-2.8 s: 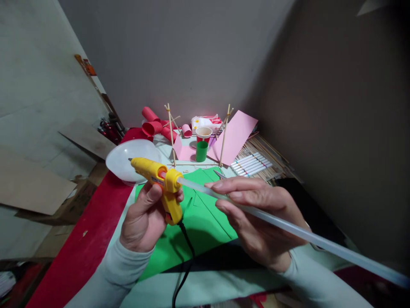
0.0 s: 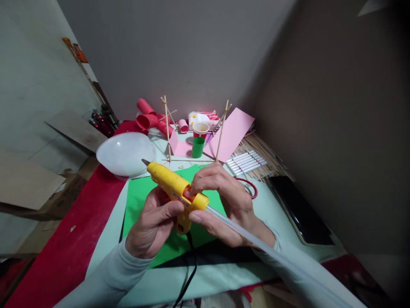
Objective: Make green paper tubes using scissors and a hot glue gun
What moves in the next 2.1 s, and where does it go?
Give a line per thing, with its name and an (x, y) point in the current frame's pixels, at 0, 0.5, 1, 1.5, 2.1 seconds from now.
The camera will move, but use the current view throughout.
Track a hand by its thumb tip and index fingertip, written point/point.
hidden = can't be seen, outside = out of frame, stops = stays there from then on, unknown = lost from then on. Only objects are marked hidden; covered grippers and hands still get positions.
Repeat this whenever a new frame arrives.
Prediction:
yellow hot glue gun: (178, 188) (176, 181) (224, 159) (232, 164) (234, 184)
long translucent glue stick: (282, 261) (268, 231) (336, 198) (299, 179) (293, 199)
wide green paper tube: hidden hidden (173, 207) (171, 199) (175, 193)
left hand: (188, 200)/(181, 187) (184, 188)/(178, 175) (177, 191)/(173, 179) (168, 189)/(163, 183) (165, 196)/(155, 173)
right hand: (189, 217)/(189, 199) (177, 210)/(188, 167) (213, 174)/(206, 165) (230, 168)/(220, 173) (227, 195)/(213, 196)

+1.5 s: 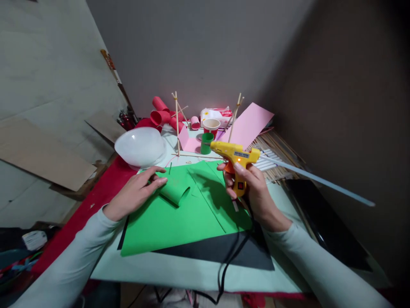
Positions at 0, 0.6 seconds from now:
yellow hot glue gun: (236, 158) (235, 179)
long translucent glue stick: (314, 177) (301, 198)
left hand: (171, 179)/(168, 175) (164, 184)/(158, 162)
right hand: (233, 162)/(223, 167) (225, 188)/(213, 190)

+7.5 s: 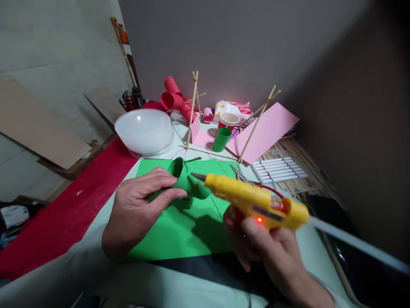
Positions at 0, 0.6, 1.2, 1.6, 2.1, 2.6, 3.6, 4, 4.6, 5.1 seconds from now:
long translucent glue stick: hidden (302, 202) (291, 212) stops
wide green paper tube: (188, 179) (181, 173) (198, 190) (195, 188) (196, 193) (192, 192) (206, 230) (202, 240) (200, 227) (203, 186)
left hand: (182, 185)/(185, 191) (175, 177)/(170, 170) (175, 194)/(178, 197) (183, 201)/(185, 205) (190, 208)/(190, 214) (188, 205)/(191, 215) (194, 219)/(189, 240) (192, 221)/(192, 234) (182, 209)/(178, 221) (184, 199)/(188, 210)

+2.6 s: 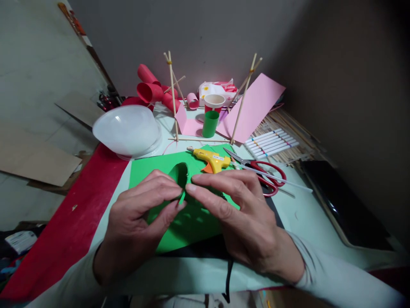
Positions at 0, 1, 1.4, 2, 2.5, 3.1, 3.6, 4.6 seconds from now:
wide green paper tube: (184, 184) (206, 217) (203, 227) (199, 215) (196, 175) (189, 174) (190, 177) (197, 185)
left hand: (184, 197)/(187, 206) (192, 209)/(190, 230) (190, 211)/(192, 223) (178, 202)/(176, 214) (179, 192)/(185, 201) (173, 183)/(171, 158) (169, 182)/(165, 172) (174, 192)/(177, 200)
right hand: (226, 215)/(190, 191) (215, 195)/(200, 190) (208, 207)/(207, 215) (249, 147)/(247, 159) (244, 155)/(246, 180) (241, 155)/(247, 180) (227, 173)/(222, 175) (204, 208)/(204, 155)

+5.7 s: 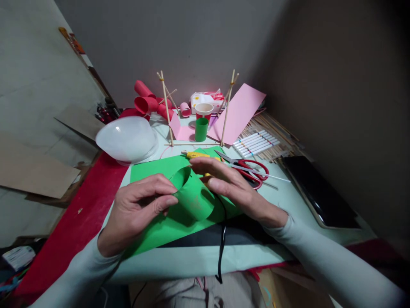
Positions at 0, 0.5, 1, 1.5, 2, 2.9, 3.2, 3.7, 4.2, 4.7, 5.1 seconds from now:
wide green paper tube: (193, 193) (192, 211) (184, 188) (172, 177) (170, 174) (187, 189) (188, 189) (186, 185) (184, 196) (187, 194) (188, 195)
left hand: (177, 196)/(179, 200) (182, 205)/(189, 212) (180, 197)/(189, 198) (172, 182)/(176, 175) (185, 184)/(169, 156) (194, 197)/(187, 171) (191, 197)/(188, 170) (194, 198)/(185, 163) (182, 191)/(188, 194) (178, 188)/(186, 193) (183, 191)/(192, 195)
right hand: (205, 182)/(191, 163) (198, 202)/(197, 206) (208, 184)/(190, 174) (214, 161)/(204, 159) (211, 168)/(208, 156) (191, 196)/(193, 162) (203, 190)/(197, 160) (200, 187)/(200, 193) (200, 196)/(195, 199) (197, 201)/(195, 197) (195, 198)/(198, 199)

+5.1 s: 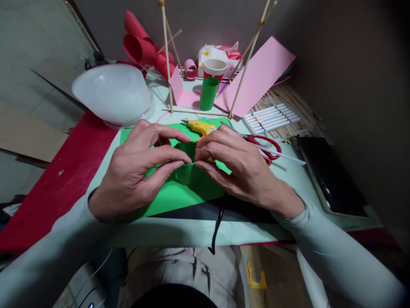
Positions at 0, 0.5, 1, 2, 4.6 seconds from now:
wide green paper tube: (186, 163) (188, 164) (189, 162) (187, 157) (100, 74)
left hand: (180, 158)/(191, 164) (184, 161)/(187, 168) (181, 159)/(185, 166) (177, 156)/(183, 162) (68, 58)/(66, 72)
right hand: (195, 167)/(198, 169) (189, 166)/(191, 172) (194, 165)/(196, 169) (200, 162)/(197, 148) (268, 176)/(259, 183)

